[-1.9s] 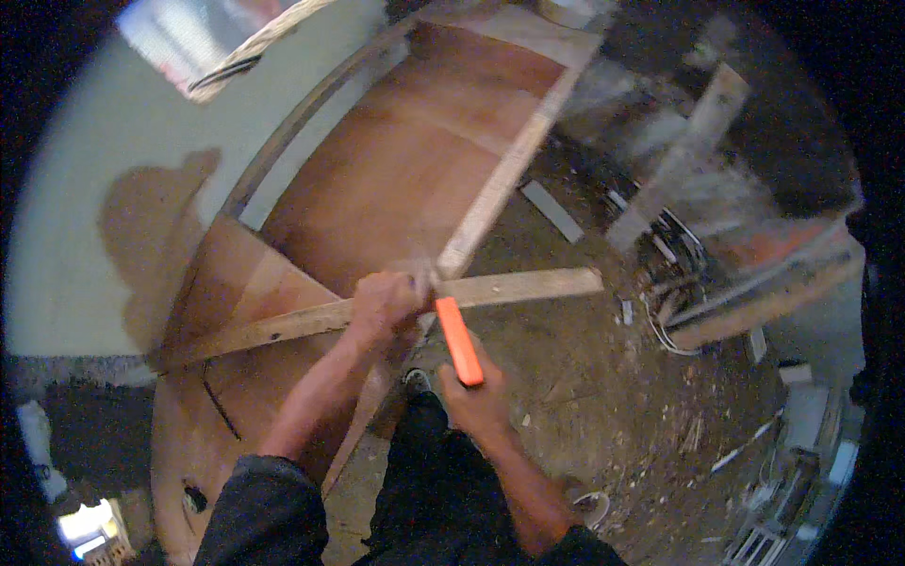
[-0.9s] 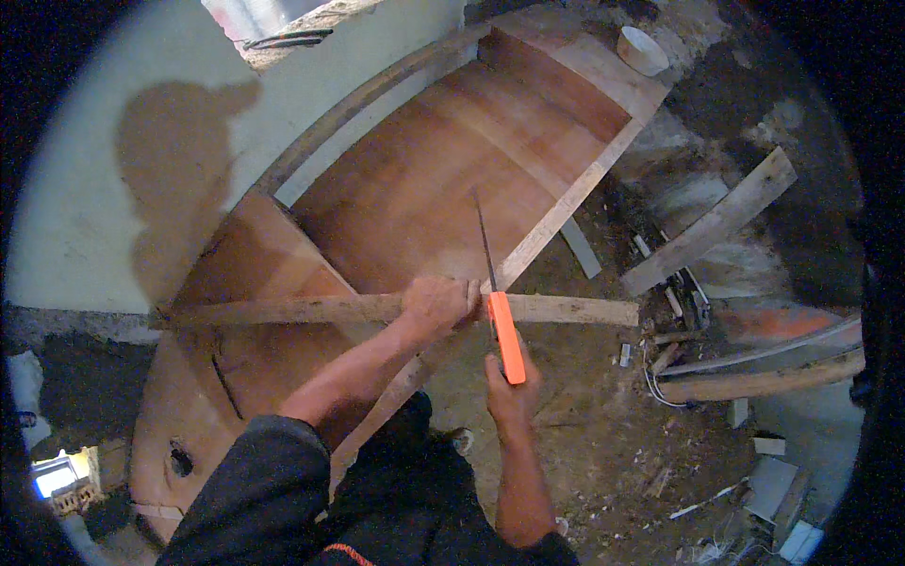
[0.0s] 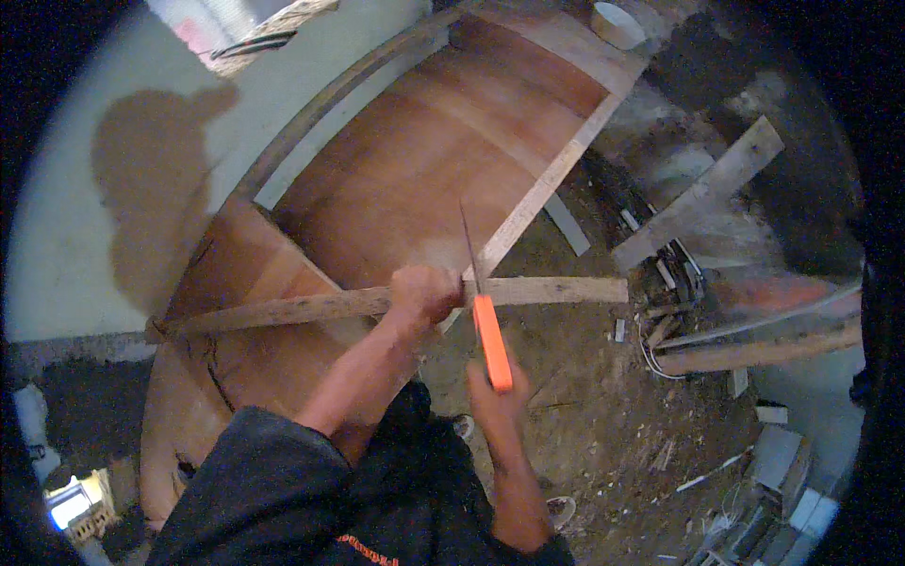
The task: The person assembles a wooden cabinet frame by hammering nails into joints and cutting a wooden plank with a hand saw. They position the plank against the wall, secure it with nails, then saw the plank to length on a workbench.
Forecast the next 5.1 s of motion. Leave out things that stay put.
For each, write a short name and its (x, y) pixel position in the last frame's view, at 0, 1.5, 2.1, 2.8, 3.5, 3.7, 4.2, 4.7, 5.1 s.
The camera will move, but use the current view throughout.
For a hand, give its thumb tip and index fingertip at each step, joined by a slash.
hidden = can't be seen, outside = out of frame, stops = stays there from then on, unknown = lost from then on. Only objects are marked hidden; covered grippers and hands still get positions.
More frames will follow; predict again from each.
hand saw with orange handle: (482, 301) (486, 367) (495, 458) (467, 331) (474, 412) (478, 431) (484, 447) (533, 464) (415, 453)
long wooden plank: (386, 299) (381, 295) (380, 289) (370, 291) (373, 305) (373, 300) (377, 303) (369, 288) (365, 294)
left hand: (450, 283)/(441, 287) (441, 275)/(429, 280) (439, 264)/(425, 276) (436, 271)/(423, 279) (426, 280)/(417, 279) (427, 281)/(418, 286) (430, 281)/(417, 288) (462, 274)/(452, 278) (467, 296)/(464, 273)
right hand: (472, 374)/(485, 356) (471, 417)/(483, 394) (479, 485)/(493, 464) (467, 399)/(478, 390) (467, 441)/(479, 421) (476, 465)/(484, 454) (483, 467)/(492, 446) (511, 415)/(520, 404) (479, 473)/(480, 468)

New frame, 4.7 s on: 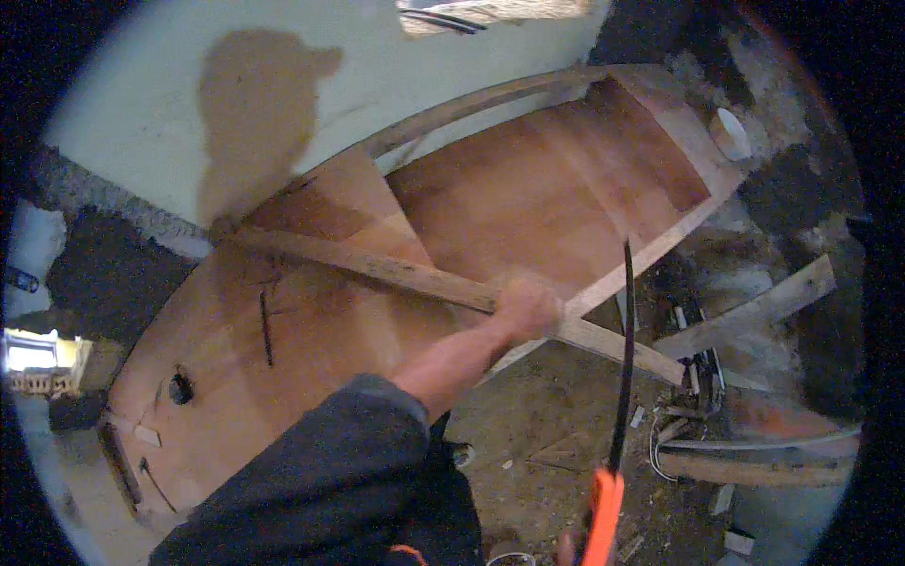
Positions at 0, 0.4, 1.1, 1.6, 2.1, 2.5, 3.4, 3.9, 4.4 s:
hand saw with orange handle: (611, 474) (497, 448) (428, 328) stops
long wooden plank: (464, 291) (457, 295) (462, 324) (456, 350) (442, 369) (428, 361) (441, 366) (459, 390) (454, 359)
left hand: (553, 309)/(541, 310) (555, 329)/(555, 309) (533, 353)/(541, 311) (485, 346)/(493, 316) (493, 352)/(499, 317) (439, 299)/(424, 295) (407, 286)/(398, 267) (410, 292)/(395, 268) (401, 282)/(388, 265)
right hand: (570, 442)/(576, 435) (515, 491)/(512, 488) (470, 403)/(482, 390) (676, 347)/(666, 378) (656, 347)/(651, 372) (650, 379)/(650, 401) (661, 376)/(662, 389) (707, 357)/(717, 352) (681, 340)/(685, 342)

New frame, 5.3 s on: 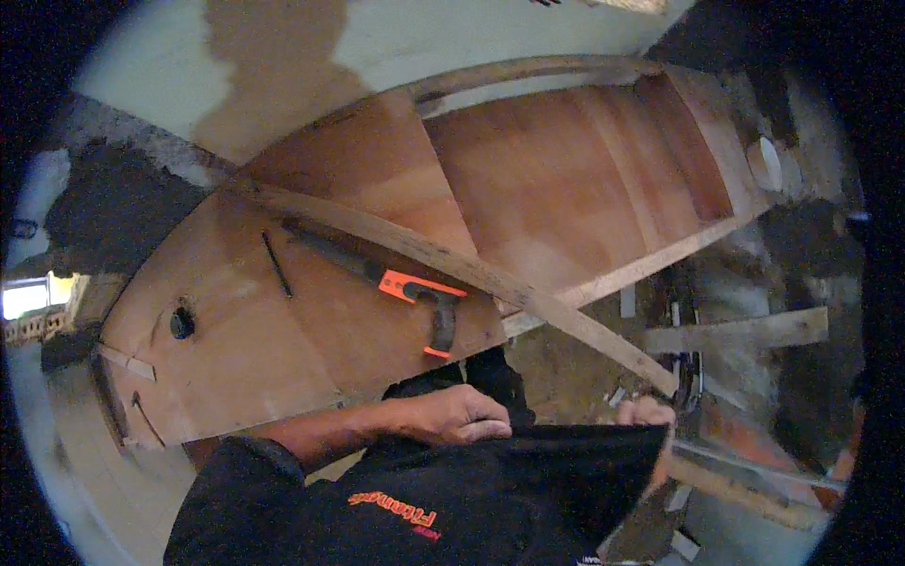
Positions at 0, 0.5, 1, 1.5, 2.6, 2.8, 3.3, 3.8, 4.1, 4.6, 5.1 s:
hand saw with orange handle: (387, 280) (387, 280) (387, 280) (387, 280) (395, 281) (416, 302) (546, 491) (575, 510) (564, 451) (585, 382) (560, 424)
long wooden plank: (474, 272) (474, 272) (474, 272) (474, 272) (474, 272) (474, 272) (494, 269) (517, 219) (510, 225) (478, 241) (470, 239)
left hand: (505, 428)/(505, 430) (521, 400)/(495, 416) (435, 313)/(436, 345) (469, 422)/(477, 418) (377, 263)/(369, 255) (418, 242)/(412, 238) (573, 318)/(574, 294) (570, 311)/(580, 289) (575, 308)/(579, 285) (583, 306)/(569, 285) (576, 289)/(573, 283)
right hand: (657, 459)/(648, 427) (574, 401)/(559, 400) (483, 431)/(470, 416) (610, 399)/(579, 396) (437, 293)/(438, 288) (455, 325)/(463, 311) (535, 524)/(554, 515) (527, 563)/(546, 530) (518, 497)/(535, 484) (546, 420)/(573, 410) (524, 468)/(541, 454)

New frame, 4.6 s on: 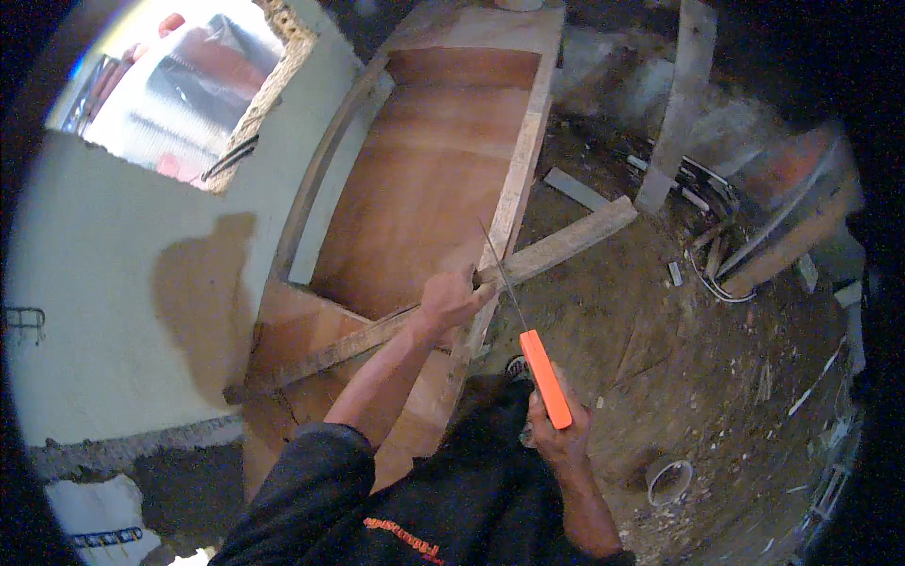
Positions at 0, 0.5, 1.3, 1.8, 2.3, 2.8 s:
hand saw with orange handle: (530, 338) (547, 390) (502, 287) (501, 282) (501, 297) (492, 284)
left hand: (489, 281)/(471, 278) (478, 275)/(473, 273) (487, 266)/(473, 284) (483, 264)/(470, 279) (481, 267)/(468, 284) (474, 268)/(465, 287)
right hand: (534, 399)/(552, 367) (556, 451)/(563, 427) (530, 357)/(532, 339) (525, 362)/(531, 348) (522, 366)/(529, 354) (516, 357)/(521, 347)

